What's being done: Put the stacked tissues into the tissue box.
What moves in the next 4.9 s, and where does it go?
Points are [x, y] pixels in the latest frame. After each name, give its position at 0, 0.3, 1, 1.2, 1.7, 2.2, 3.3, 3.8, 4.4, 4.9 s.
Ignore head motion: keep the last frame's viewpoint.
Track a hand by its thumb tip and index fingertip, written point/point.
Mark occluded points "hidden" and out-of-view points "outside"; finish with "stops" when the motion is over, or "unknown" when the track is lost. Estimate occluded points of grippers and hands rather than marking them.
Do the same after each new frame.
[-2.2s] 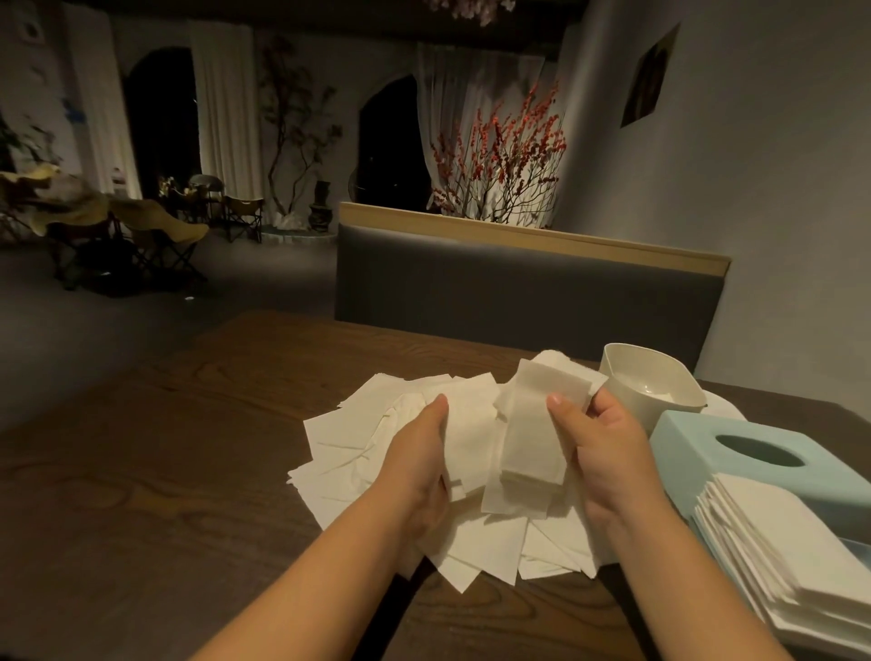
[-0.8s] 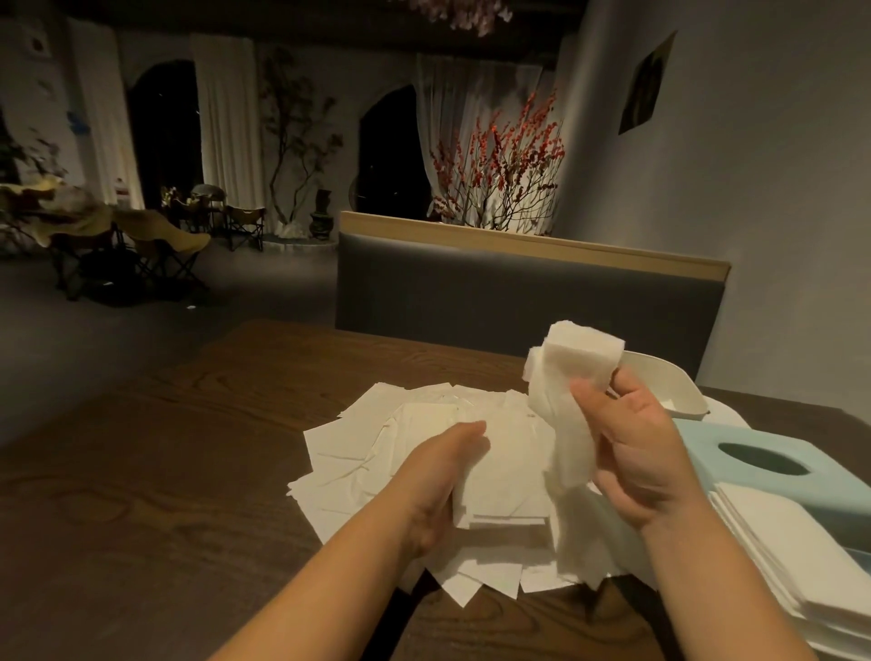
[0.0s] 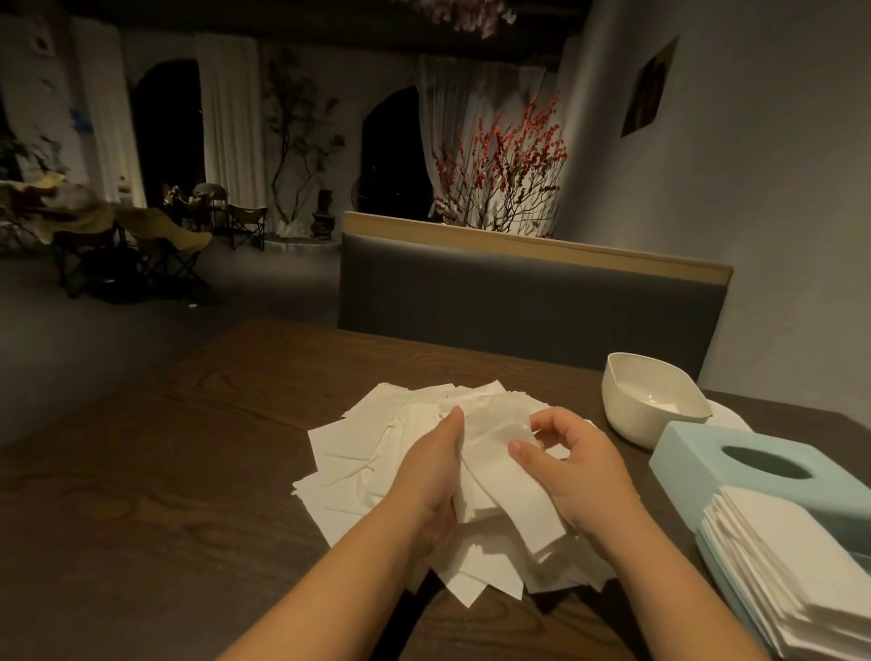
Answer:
bunch of white folded tissues: [501, 470] [500, 469] [503, 464] [502, 472] [510, 452] [508, 432] [618, 596] [619, 621] [611, 622] [615, 627]
left hand: [454, 406]/[479, 430] [455, 402]/[483, 426] [479, 394]/[503, 425] [466, 397]/[491, 427] [462, 399]/[503, 421] [499, 414]/[503, 410] [599, 587]/[585, 489] [603, 646]/[598, 494] [567, 614]/[592, 531] [555, 606]/[604, 544]
right hand: [510, 436]/[516, 423] [505, 435]/[520, 419] [510, 426]/[499, 414] [500, 436]/[508, 430] [524, 392]/[523, 416] [508, 451]/[506, 441] [628, 600]/[643, 526] [611, 627]/[634, 534] [648, 578]/[639, 569] [636, 613]/[650, 561]

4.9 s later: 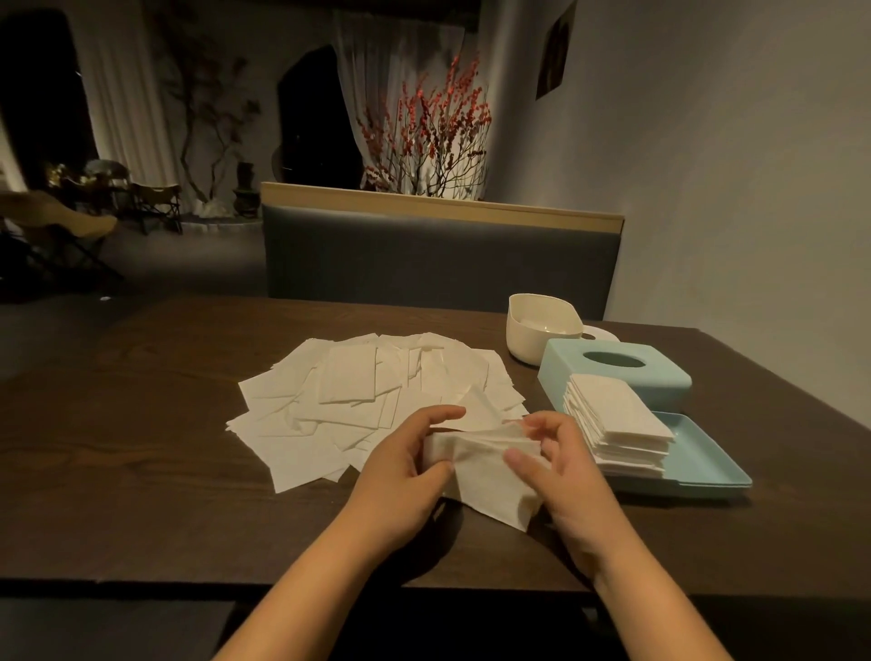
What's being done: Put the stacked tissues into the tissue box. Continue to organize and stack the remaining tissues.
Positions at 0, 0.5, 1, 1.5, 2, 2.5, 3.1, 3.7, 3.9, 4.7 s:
bunch of white folded tissues: [483, 470] [486, 462] [483, 467] [476, 464] [489, 430] [576, 379] [636, 384] [668, 404] [664, 412] [631, 393]
left hand: [443, 466]/[472, 413] [461, 475]/[470, 397] [458, 469]/[463, 399] [472, 427]/[454, 383] [466, 404]/[470, 395] [551, 341]/[545, 327] [569, 356]/[568, 350] [581, 370]/[580, 365] [587, 378]/[574, 354] [584, 374]/[581, 359]
right hand: [496, 457]/[512, 426] [489, 478]/[506, 409] [498, 472]/[509, 420] [481, 478]/[476, 436] [491, 417]/[480, 395] [585, 344]/[580, 337] [634, 356]/[629, 362] [649, 384]/[647, 384] [644, 394]/[642, 391] [622, 370]/[623, 382]

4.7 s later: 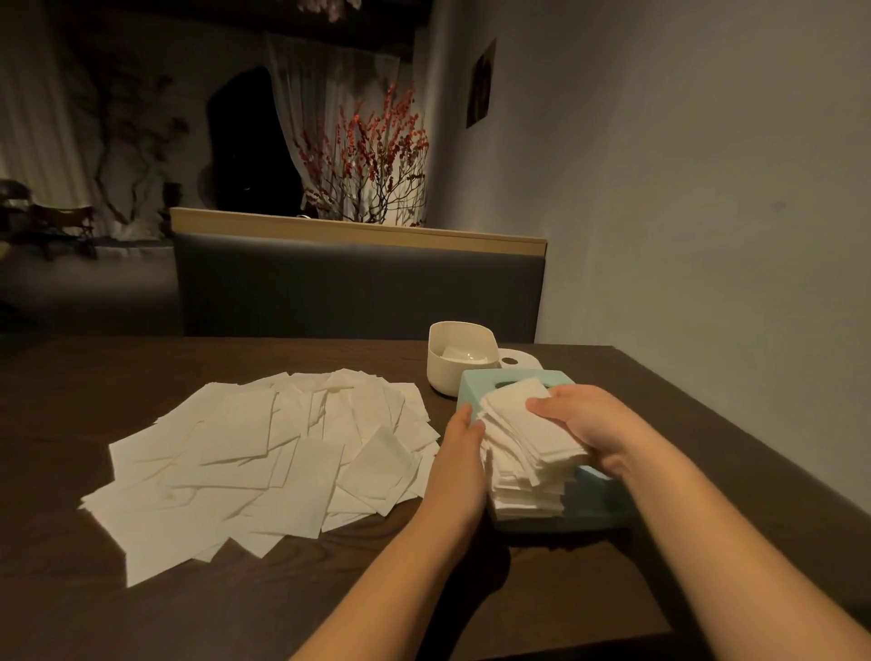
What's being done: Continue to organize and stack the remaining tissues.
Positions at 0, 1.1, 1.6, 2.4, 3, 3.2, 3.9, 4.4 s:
left hand: [483, 411]/[485, 393] [481, 397]/[479, 385] [490, 402]/[472, 391] [469, 385]/[501, 400] [341, 391]/[345, 387] [264, 398]/[270, 385] [254, 422]/[225, 401] [228, 400]/[205, 380]
right hand: [522, 403]/[525, 414] [537, 411]/[528, 415] [539, 392]/[522, 410] [565, 373]/[535, 382] [345, 390]/[330, 387] [345, 390]/[334, 376] [330, 410]/[331, 411] [276, 396]/[289, 407]

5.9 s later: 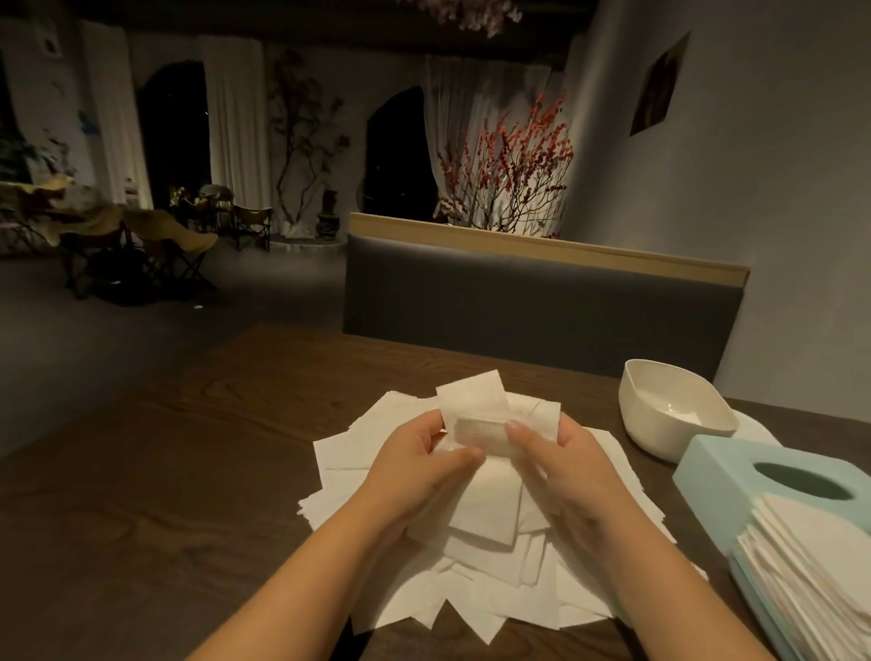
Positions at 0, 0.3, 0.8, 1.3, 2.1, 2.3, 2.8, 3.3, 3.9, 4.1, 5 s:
bunch of white folded tissues: [490, 463] [500, 461] [494, 469] [490, 492] [498, 471] [497, 470] [481, 466] [487, 462] [481, 457] [483, 461] [478, 467]
left hand: [482, 446]/[487, 414] [483, 461]/[492, 427] [468, 431]/[474, 434] [448, 454]/[457, 442] [445, 429]/[455, 434] [452, 422]/[462, 424] [478, 430]/[483, 427] [445, 421]/[457, 421] [472, 431]/[487, 416] [471, 413]/[479, 404] [448, 409]/[477, 416]
right hand: [502, 420]/[499, 407] [525, 407]/[523, 391] [503, 440]/[487, 436] [498, 463]/[491, 472] [527, 445]/[519, 460] [530, 427]/[513, 418] [469, 442]/[468, 401] [515, 450]/[529, 403] [472, 420]/[510, 362] [478, 433]/[518, 404] [490, 446]/[493, 432]

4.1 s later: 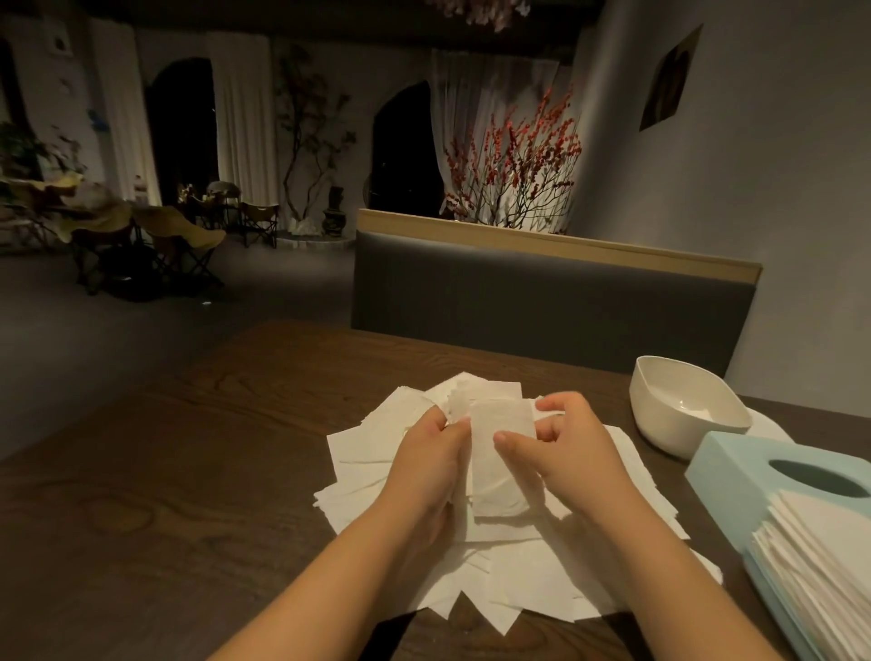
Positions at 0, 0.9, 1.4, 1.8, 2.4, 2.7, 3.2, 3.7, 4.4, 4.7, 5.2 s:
bunch of white folded tissues: [495, 457] [490, 463] [489, 460] [488, 467] [487, 451] [479, 440] [481, 441] [511, 409] [504, 438] [503, 420] [481, 471]
left hand: [483, 409]/[492, 399] [461, 405]/[490, 412] [474, 426]/[494, 432] [458, 409]/[491, 428] [487, 392]/[502, 409] [461, 407]/[480, 408] [448, 389]/[459, 387] [430, 399]/[441, 392] [453, 421]/[473, 426] [465, 429]/[480, 428] [473, 417]/[486, 431]
right hand: [491, 429]/[530, 400] [503, 442]/[506, 428] [492, 433]/[500, 403] [495, 451]/[487, 435] [482, 413]/[472, 375] [528, 397]/[538, 376] [506, 459]/[502, 440] [566, 407]/[549, 377] [533, 415]/[534, 409] [522, 420]/[508, 394] [486, 439]/[506, 440]

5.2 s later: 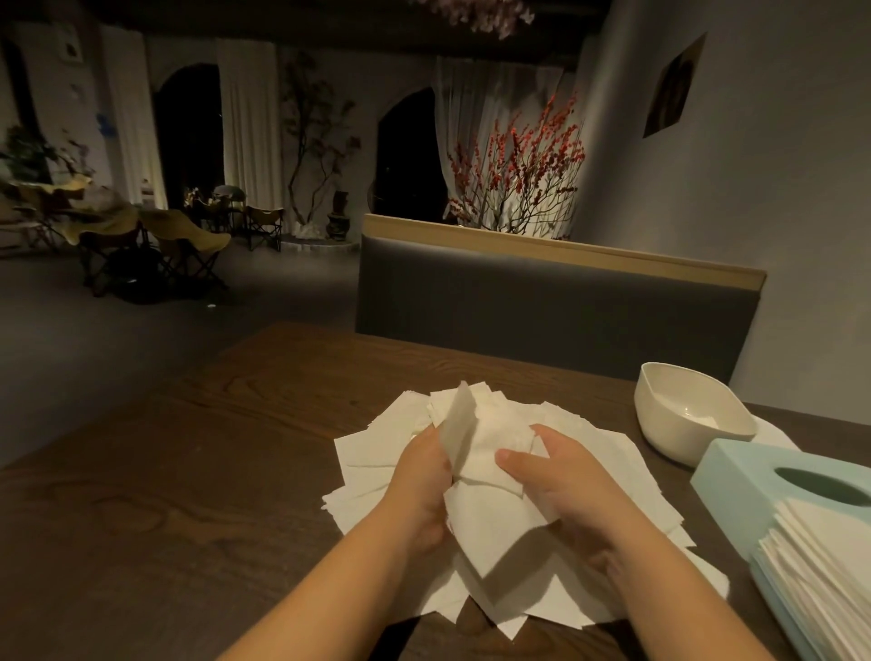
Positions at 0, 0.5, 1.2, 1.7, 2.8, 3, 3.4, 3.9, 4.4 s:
bunch of white folded tissues: [490, 470] [481, 439] [484, 433] [523, 484] [682, 646] outside [691, 659] [677, 655] [670, 655]
left hand: [482, 418]/[495, 432] [424, 398]/[452, 405] [432, 397]/[448, 398] [490, 403]/[511, 437] outside/[673, 534] outside/[671, 542] [633, 648]/[691, 552] outside/[682, 562] [629, 632]/[650, 592]
right hand: [495, 440]/[515, 440] [512, 424]/[512, 418] [540, 436]/[544, 424] [518, 446]/[529, 421] outside/[692, 567] outside/[692, 572] [680, 654]/[707, 563] [677, 657]/[692, 552] outside/[699, 590]

